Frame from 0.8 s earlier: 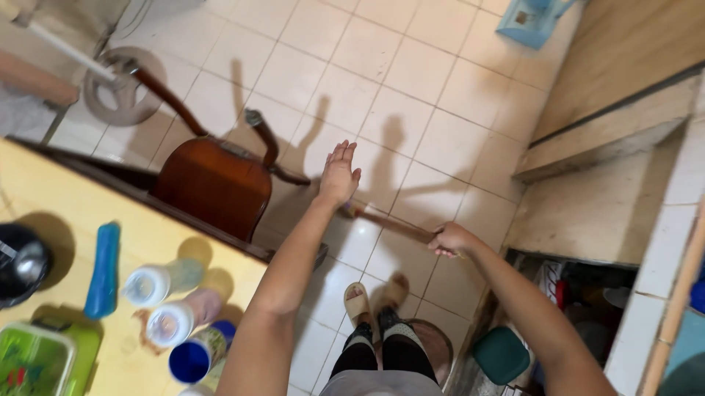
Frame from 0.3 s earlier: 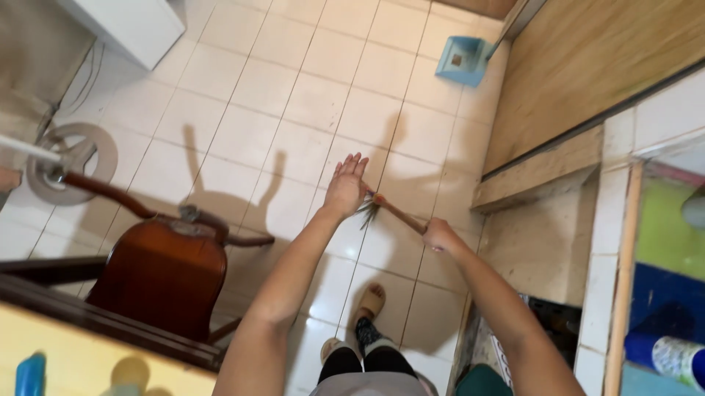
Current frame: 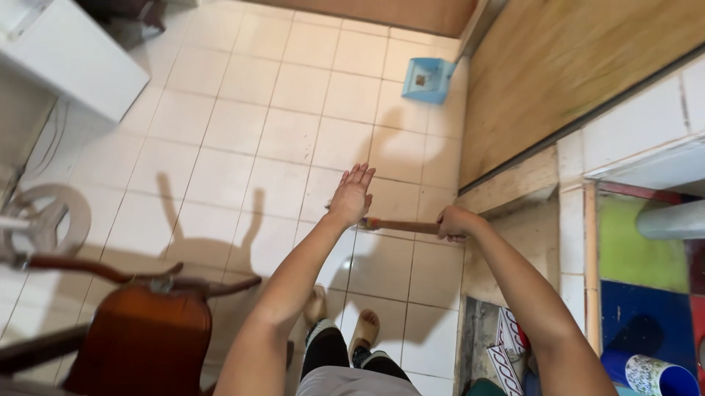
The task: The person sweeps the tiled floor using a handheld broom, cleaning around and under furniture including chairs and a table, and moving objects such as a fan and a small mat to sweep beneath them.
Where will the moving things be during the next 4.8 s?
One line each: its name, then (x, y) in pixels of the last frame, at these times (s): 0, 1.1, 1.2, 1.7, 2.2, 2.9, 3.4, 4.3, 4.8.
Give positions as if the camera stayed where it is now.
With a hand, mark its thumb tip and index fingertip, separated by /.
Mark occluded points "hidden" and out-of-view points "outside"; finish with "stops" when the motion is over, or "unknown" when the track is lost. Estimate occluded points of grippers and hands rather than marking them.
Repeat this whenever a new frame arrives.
wooden-handled grass broom: (383, 224) (466, 307) (463, 330) (406, 294) (380, 317) (401, 319) (408, 219) (447, 233) (377, 188)
left hand: (369, 198)/(372, 169) (462, 241)/(493, 240) (456, 250)/(484, 248) (442, 257)/(466, 267) (423, 257)/(445, 269) (391, 211)/(414, 216) (405, 168)/(430, 169) (440, 149)/(461, 157) (407, 133)/(427, 142)
right hand: (442, 238)/(438, 227) (439, 360)/(445, 359) (423, 366)/(426, 370) (359, 361)/(377, 364) (334, 322)/(345, 327) (371, 305)/(369, 309) (378, 269)/(392, 270) (391, 244)/(396, 244) (332, 218)/(346, 231)

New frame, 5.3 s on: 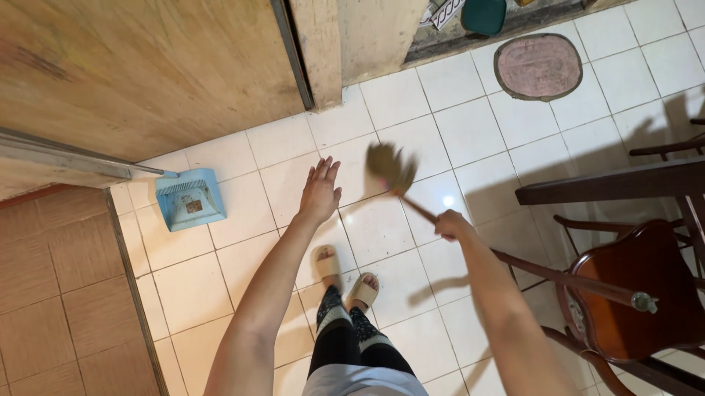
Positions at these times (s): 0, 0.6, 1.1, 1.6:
wooden-handled grass broom: (408, 200) (323, 135) (296, 176) (294, 152)
left hand: (339, 189)/(336, 163) (271, 196)/(265, 168) (209, 185)/(205, 157) (199, 184)/(192, 159)
right hand: (436, 232)/(437, 225) (378, 177)/(372, 165) (356, 192)/(352, 186) (303, 184)/(310, 183)

